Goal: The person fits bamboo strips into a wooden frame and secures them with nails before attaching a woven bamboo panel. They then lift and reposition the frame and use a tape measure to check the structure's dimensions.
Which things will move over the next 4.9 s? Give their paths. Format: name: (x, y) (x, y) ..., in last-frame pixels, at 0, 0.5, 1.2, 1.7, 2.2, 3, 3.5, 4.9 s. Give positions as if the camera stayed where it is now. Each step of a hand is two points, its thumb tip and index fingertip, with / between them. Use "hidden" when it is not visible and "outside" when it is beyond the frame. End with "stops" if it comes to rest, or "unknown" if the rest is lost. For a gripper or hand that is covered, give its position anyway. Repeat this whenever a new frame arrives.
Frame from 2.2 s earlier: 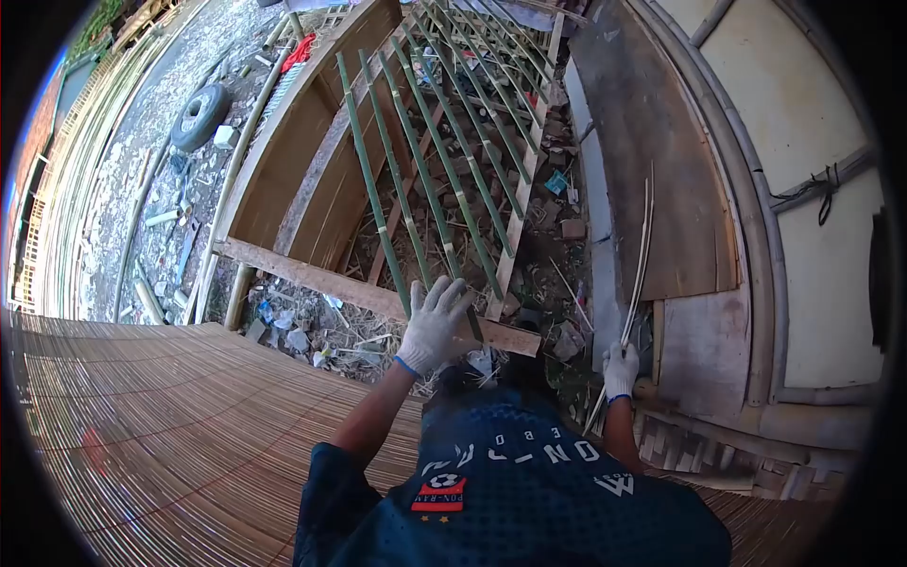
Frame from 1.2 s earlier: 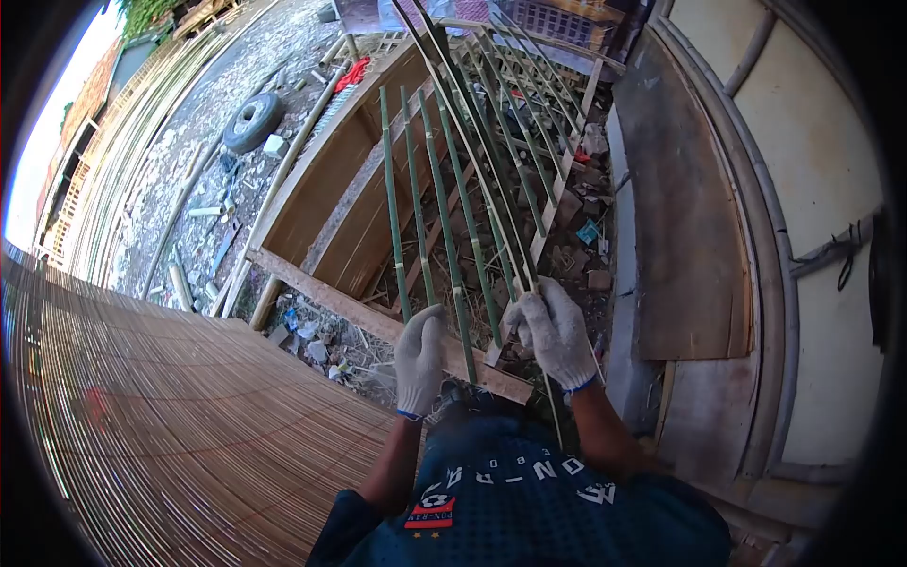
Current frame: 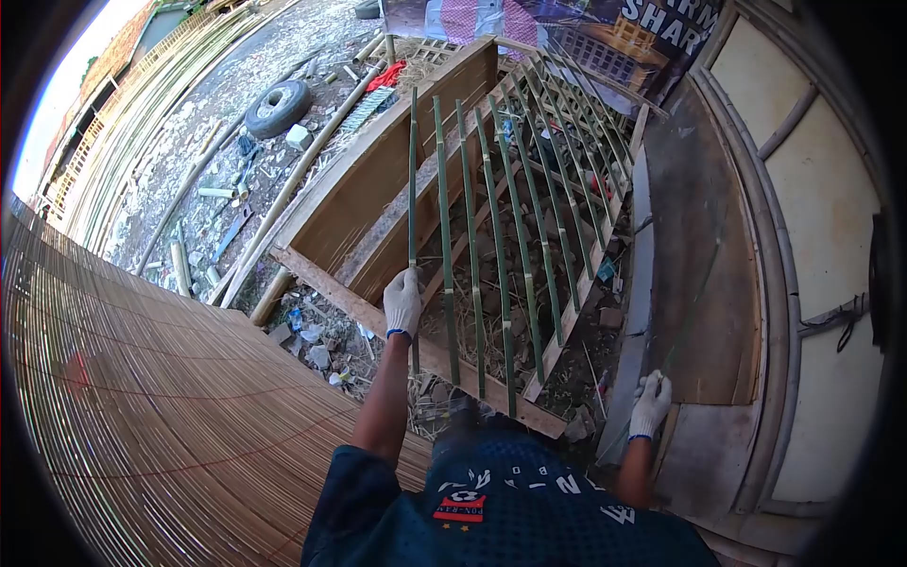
left hand: (410, 269)/(421, 273) (416, 266)/(426, 270) (420, 291)/(427, 290) stops
right hand: (655, 371)/(649, 375) (588, 436)/(584, 439) (578, 426)/(579, 435) (575, 442)/(578, 445) (573, 433)/(575, 440) stops

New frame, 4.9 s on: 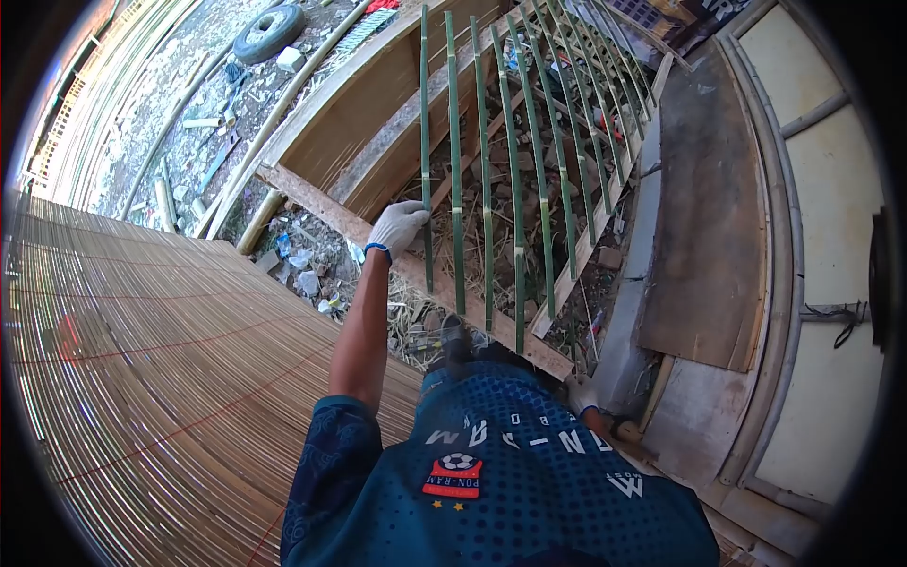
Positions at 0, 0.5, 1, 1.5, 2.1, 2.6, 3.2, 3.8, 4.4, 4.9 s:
green bamboo strip: hidden hidden (689, 241) (467, 175) (380, 222) (388, 255) (392, 279) (398, 284) stops
left hand: (427, 212)/(431, 211) (412, 200)/(414, 197) (407, 237)/(408, 223) (429, 225)/(441, 214) (373, 228)/(397, 237) (382, 266)/(404, 287) (386, 297)/(410, 308) (394, 303)/(416, 316) (393, 312)/(414, 326) (395, 316)/(415, 332)
right hand: (570, 375)/(570, 384) (577, 372)/(573, 378) (667, 288)/(654, 290) (480, 240)/(465, 238) (430, 367)/(430, 360) (463, 363)/(459, 360) (469, 361)/(464, 359) (470, 357)/(465, 356) (462, 358)/(460, 356) (461, 354)/(459, 353)

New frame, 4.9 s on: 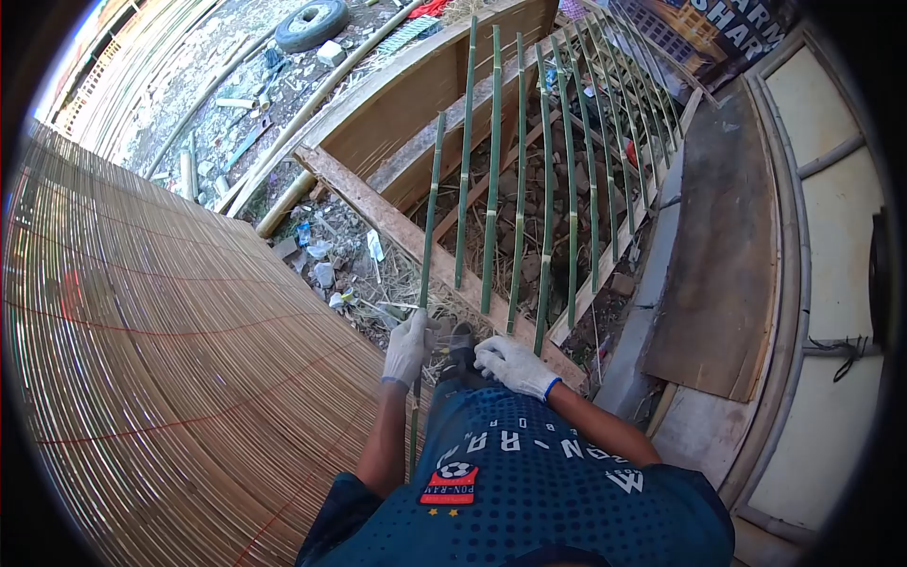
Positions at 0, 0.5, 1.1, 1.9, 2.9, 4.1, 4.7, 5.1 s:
green bamboo strip: (425, 279) (424, 280) (425, 279) (416, 249) (489, 184) (482, 276) (506, 257) (607, 140)
left hand: (420, 309)/(436, 327) (420, 308)/(436, 327) (419, 308)/(436, 327) (410, 298)/(422, 316) (429, 141)/(441, 142) (431, 267)/(423, 279) (460, 240)/(466, 241) (616, 173)/(615, 180)
right hand: (481, 353)/(478, 353) (478, 353)/(477, 353) (478, 352)/(476, 354) (479, 352)/(478, 350) (600, 268)/(600, 263) (613, 277)/(609, 266) (626, 302)/(620, 295) (625, 291)/(614, 285)

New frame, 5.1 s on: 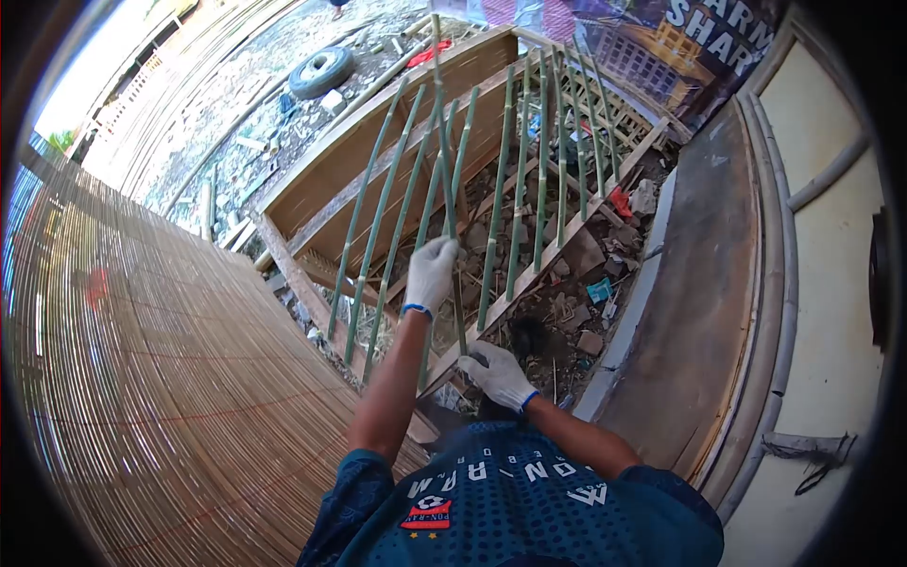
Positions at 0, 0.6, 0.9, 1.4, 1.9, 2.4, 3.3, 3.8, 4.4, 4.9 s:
green bamboo strip: (449, 206) (479, 202) (476, 204) (473, 209) (469, 221) (466, 236) stops
left hand: (453, 241)/(462, 247) (466, 288)/(465, 279) (465, 288)/(463, 281) (465, 301)/(458, 291) (467, 317)/(462, 308) (454, 310)/(458, 307) (460, 292)/(458, 284) stops
right hand: (465, 363)/(464, 354) (463, 318)/(464, 315) (460, 316)/(463, 315) (463, 318)/(474, 310) (462, 334)/(470, 323) (463, 349)/(471, 347) (456, 356)/(466, 358) stops

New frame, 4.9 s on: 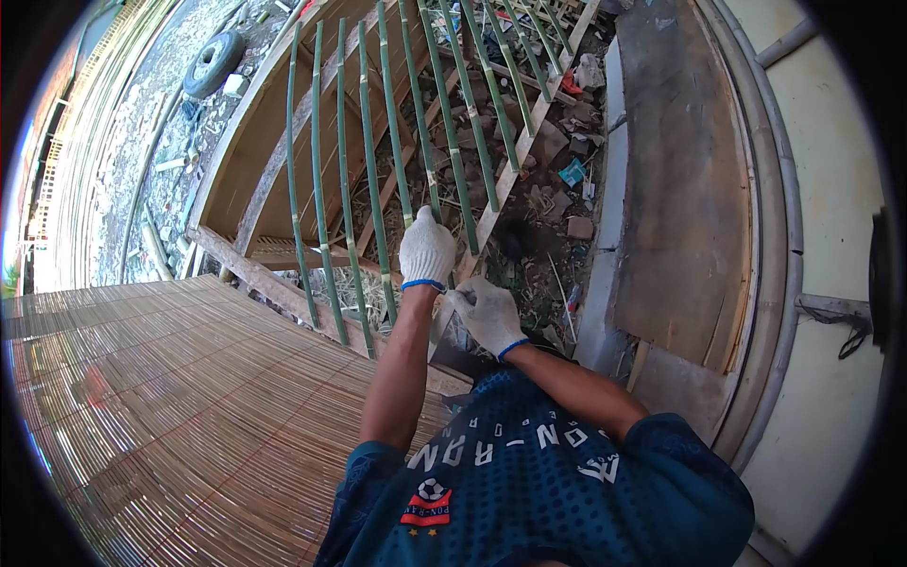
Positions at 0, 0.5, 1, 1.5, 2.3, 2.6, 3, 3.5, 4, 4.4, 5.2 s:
green bamboo strip: (427, 153) (427, 154) (426, 156) (421, 136) (419, 143) (415, 141) (413, 137) (399, 124) (627, 181) (575, 222) (533, 197)
left hand: (436, 224)/(432, 218) (438, 231)/(431, 224) (442, 234)/(431, 224) (456, 245)/(436, 225) (477, 266)/(458, 256) (477, 263)/(459, 252) (452, 265)/(439, 248) (457, 259)/(439, 240) (562, 300)/(562, 282) (484, 264)/(472, 265) (406, 229)/(400, 231)
right hand: (455, 295)/(464, 292) (454, 296)/(468, 290) (457, 295)/(469, 290) (459, 297)/(471, 289) (460, 295)/(461, 278) (468, 296)/(476, 279) (497, 298)/(506, 295) (512, 306)/(517, 308) (577, 247)/(569, 244) (547, 256)/(544, 261) (511, 252)/(512, 253)

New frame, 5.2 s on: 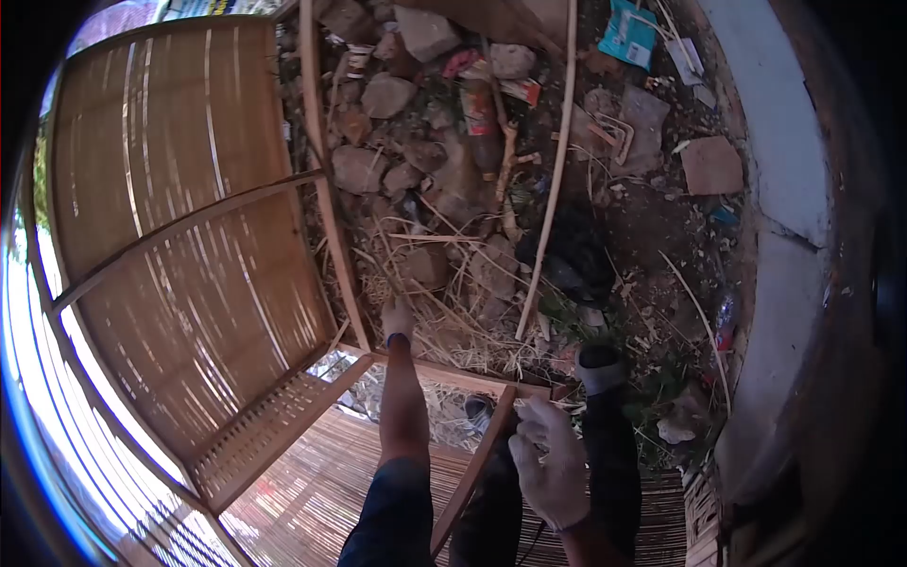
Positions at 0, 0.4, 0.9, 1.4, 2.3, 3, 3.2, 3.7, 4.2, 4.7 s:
green bamboo strip: hidden hidden (394, 278) (476, 269) hidden (91, 497) (102, 503) (156, 537) (155, 549) (149, 532)
left hand: (397, 296)/(397, 294) (415, 291)/(412, 289) (454, 346)/(439, 341) (536, 546)/(554, 528) unknown
right hand: (510, 436)/(535, 401) (494, 448)/(514, 415) (540, 436)/(551, 424) (555, 529)/(548, 506) unknown

